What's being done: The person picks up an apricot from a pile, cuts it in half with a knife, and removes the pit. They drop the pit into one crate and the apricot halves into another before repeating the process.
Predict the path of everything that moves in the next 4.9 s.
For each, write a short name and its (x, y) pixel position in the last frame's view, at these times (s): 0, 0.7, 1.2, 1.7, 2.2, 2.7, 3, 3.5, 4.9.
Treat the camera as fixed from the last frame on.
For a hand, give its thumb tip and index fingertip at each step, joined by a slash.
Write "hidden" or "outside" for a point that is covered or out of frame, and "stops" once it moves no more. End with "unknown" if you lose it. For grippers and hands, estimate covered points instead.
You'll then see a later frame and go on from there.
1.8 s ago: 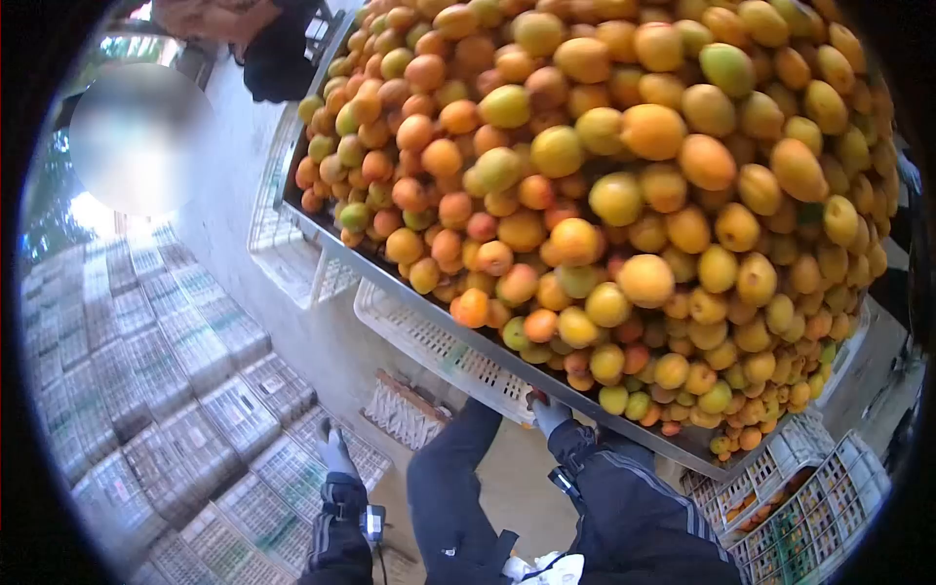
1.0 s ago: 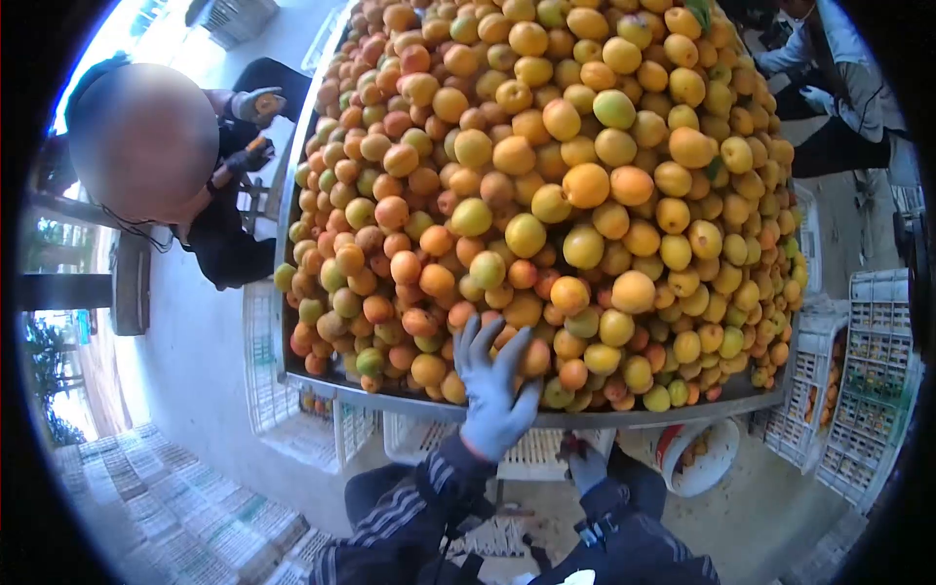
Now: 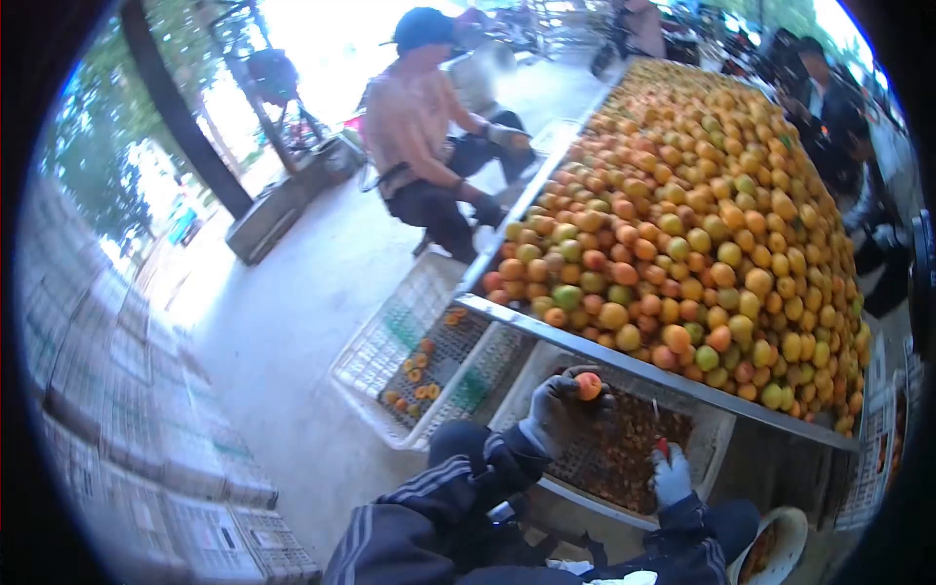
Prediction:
red-handled curved knife: (660, 437) (634, 443) (628, 432) (630, 438) (627, 442) (621, 439) (624, 439) (623, 442) (671, 431)
red-blushed apricot: (586, 386) (584, 384) (617, 406) (624, 426) (622, 423) (621, 424) (622, 420) (619, 424) (611, 441)
left hand: (572, 381)/(592, 372) (556, 366)/(580, 369) (594, 372)/(623, 383) (617, 397)/(637, 407) (616, 388)/(635, 392) (614, 393)/(630, 399) (615, 393)/(632, 400) (616, 399)/(627, 406) (603, 405)/(626, 417)
right hand: (654, 454)/(654, 452) (627, 455)/(628, 449) (625, 443)/(623, 443) (624, 448)/(615, 450) (619, 449)/(615, 444) (615, 448)/(612, 443) (615, 451)/(607, 449) (615, 455)/(609, 457) (647, 443)/(647, 444)

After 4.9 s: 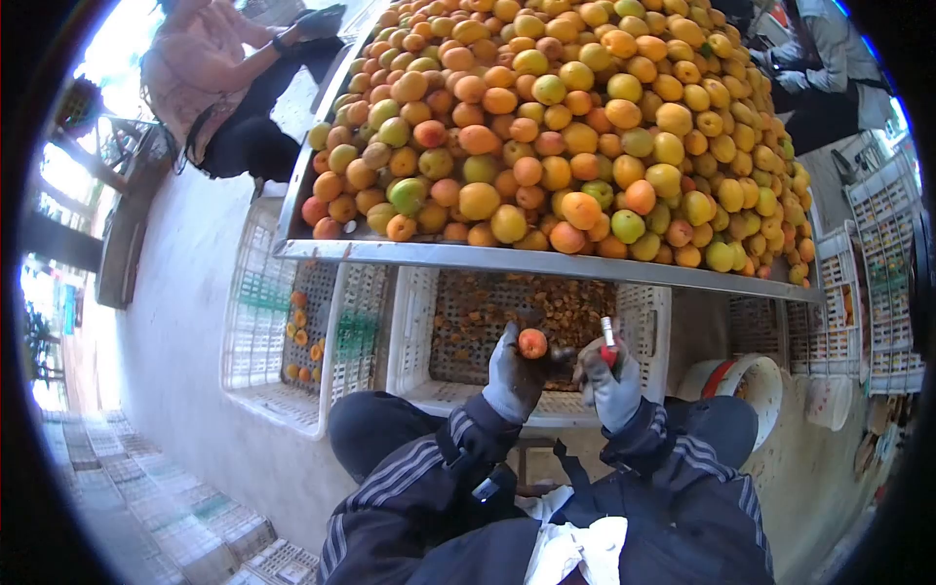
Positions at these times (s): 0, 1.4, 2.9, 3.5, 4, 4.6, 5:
red-handled curved knife: (608, 342) (698, 312) (579, 340) (575, 346) (581, 352) (587, 354) (589, 371)
red-blushed apricot: (532, 344) (582, 363) (541, 361) (571, 357) (563, 364) (568, 386) (571, 398)
left hand: (505, 320)/(540, 327) (562, 342)/(603, 350) (519, 341)/(556, 349) (559, 331)/(563, 351) (566, 351)/(556, 352) (563, 358)/(554, 369) (570, 386)/(560, 382)
right hand: (582, 367)/(581, 365) (684, 307)/(653, 328) (559, 371)/(554, 355) (561, 381)/(566, 348) (571, 369)/(566, 354) (579, 368)/(564, 373) (591, 377)/(571, 397)

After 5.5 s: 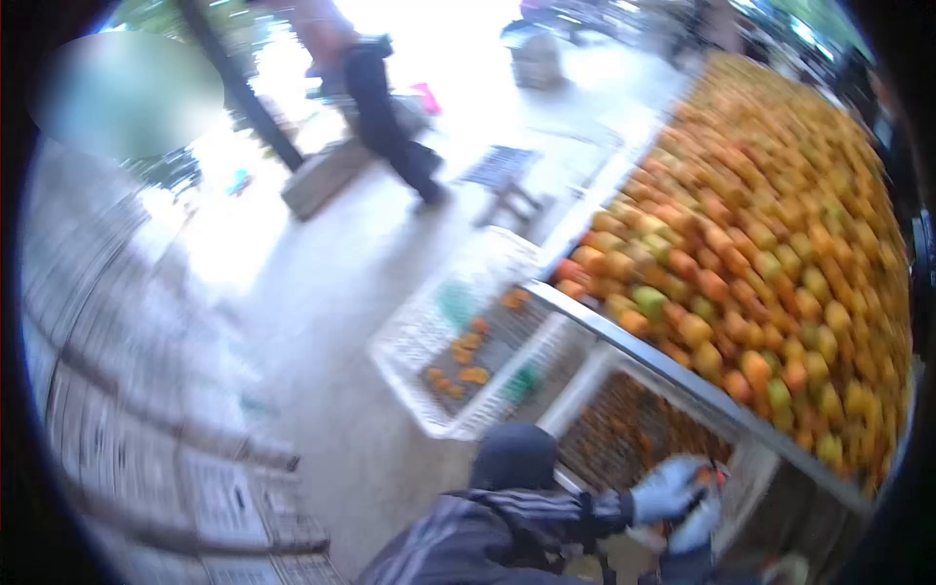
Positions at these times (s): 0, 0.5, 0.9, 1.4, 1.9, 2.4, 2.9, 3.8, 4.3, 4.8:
red-handled curved knife: (717, 475) (709, 481) (707, 480) (764, 507) (771, 494) (778, 483) (762, 496) (770, 485) (765, 498) (748, 506)
red-blushed apricot: (676, 491) (682, 477) (681, 464) (689, 499) (682, 508) (685, 508) (684, 507) (687, 506) (690, 503) (670, 512)
left hand: (703, 481)/(703, 470) (679, 453)/(691, 462) (673, 437)/(694, 447) (698, 463)/(710, 482) (694, 471)/(701, 492) (696, 473)/(694, 494) (695, 474)/(697, 492) (694, 474)/(701, 490) (700, 480)/(705, 488) (698, 478)/(699, 497)
right hand: (712, 486)/(705, 472) (692, 493)/(686, 483) (693, 482)/(700, 477) (760, 487)/(738, 494) (762, 482)/(735, 494) (778, 471)/(749, 491) (763, 478)/(733, 487) (771, 472)/(744, 493) (752, 488)/(734, 487) (744, 493)/(715, 498)

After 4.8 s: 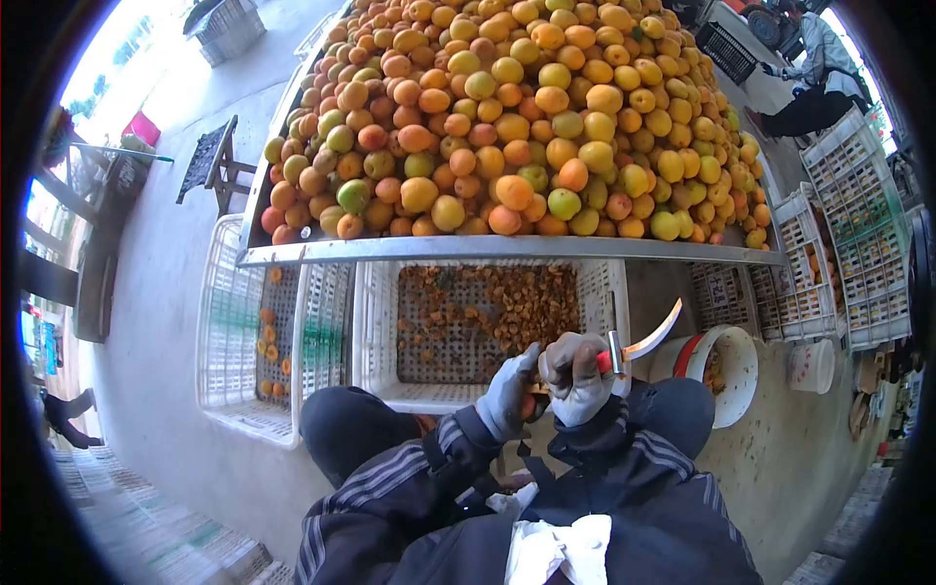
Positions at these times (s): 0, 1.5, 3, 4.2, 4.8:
red-handled curved knife: (614, 357) (620, 348) (626, 331) (532, 334) (527, 341)
red-blushed apricot: (531, 398) (537, 395) (538, 395) (511, 359) (511, 359)
left hand: (536, 347)/(553, 364) (541, 355)/(561, 376) (532, 352)/(559, 354) (492, 316)/(532, 321) (506, 331)/(523, 332)
right hand: (596, 348)/(564, 367) (598, 344)/(563, 347) (614, 327)/(575, 338) (522, 353)/(526, 328) (526, 360)/(527, 342)

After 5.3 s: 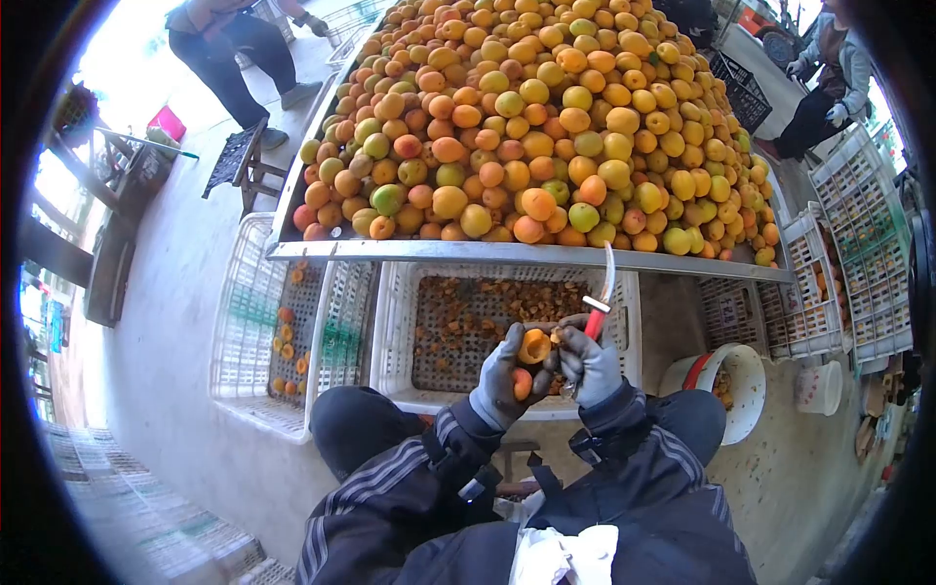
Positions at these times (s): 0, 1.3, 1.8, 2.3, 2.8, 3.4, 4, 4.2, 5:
red-handled curved knife: (597, 310) (512, 454) (517, 435) (538, 188) (618, 290) (686, 344) (673, 322) (676, 295) (558, 322)
orange apricot: (538, 203) (538, 203) (538, 203) (542, 262) (543, 321) (567, 360) (563, 362) (568, 356) (533, 297)
left hand: (511, 327)/(547, 334) (309, 384)/(310, 386) (263, 310)/(264, 294) (491, 280)/(507, 269) (530, 296)/(557, 294) (544, 341)/(582, 345) (543, 335)/(576, 336) (557, 332)/(586, 335) (496, 260)/(539, 265)
right hand: (566, 332)/(568, 326) (504, 470)/(514, 471) (525, 453)/(522, 438) (541, 215)/(555, 187) (587, 305)/(585, 293) (663, 336)/(632, 344) (655, 314)/(623, 342) (669, 287)/(640, 321) (549, 334)/(548, 311)

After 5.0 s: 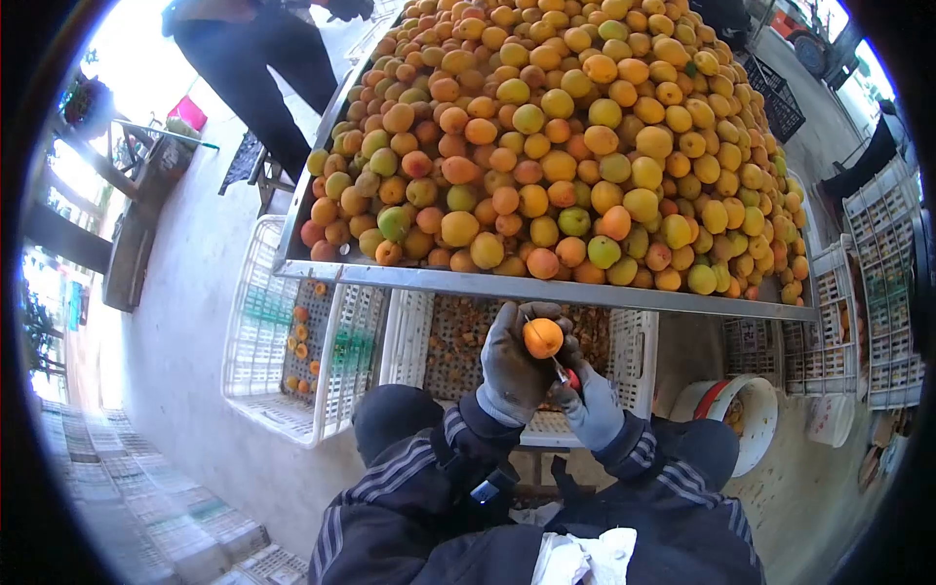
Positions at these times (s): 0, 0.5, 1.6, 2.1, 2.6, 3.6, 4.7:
red-handled curved knife: (565, 373) (577, 369) (570, 367) (568, 363) (567, 379) (575, 364) (592, 361)
orange apricot: (543, 338) (558, 340) (548, 322) (551, 323) (552, 339) (557, 362) (570, 362)
left hand: (504, 305)/(549, 314) (536, 323)/(562, 319) (528, 312)/(561, 307) (532, 313)/(563, 312) (529, 313)/(563, 325) (528, 327)/(565, 342) (558, 337)/(566, 352)
right hand: (552, 387)/(557, 358) (564, 386)/(562, 369) (558, 381)/(557, 376) (555, 381)/(557, 368) (559, 391)/(562, 372) (563, 383)/(570, 345) (572, 373)/(575, 351)

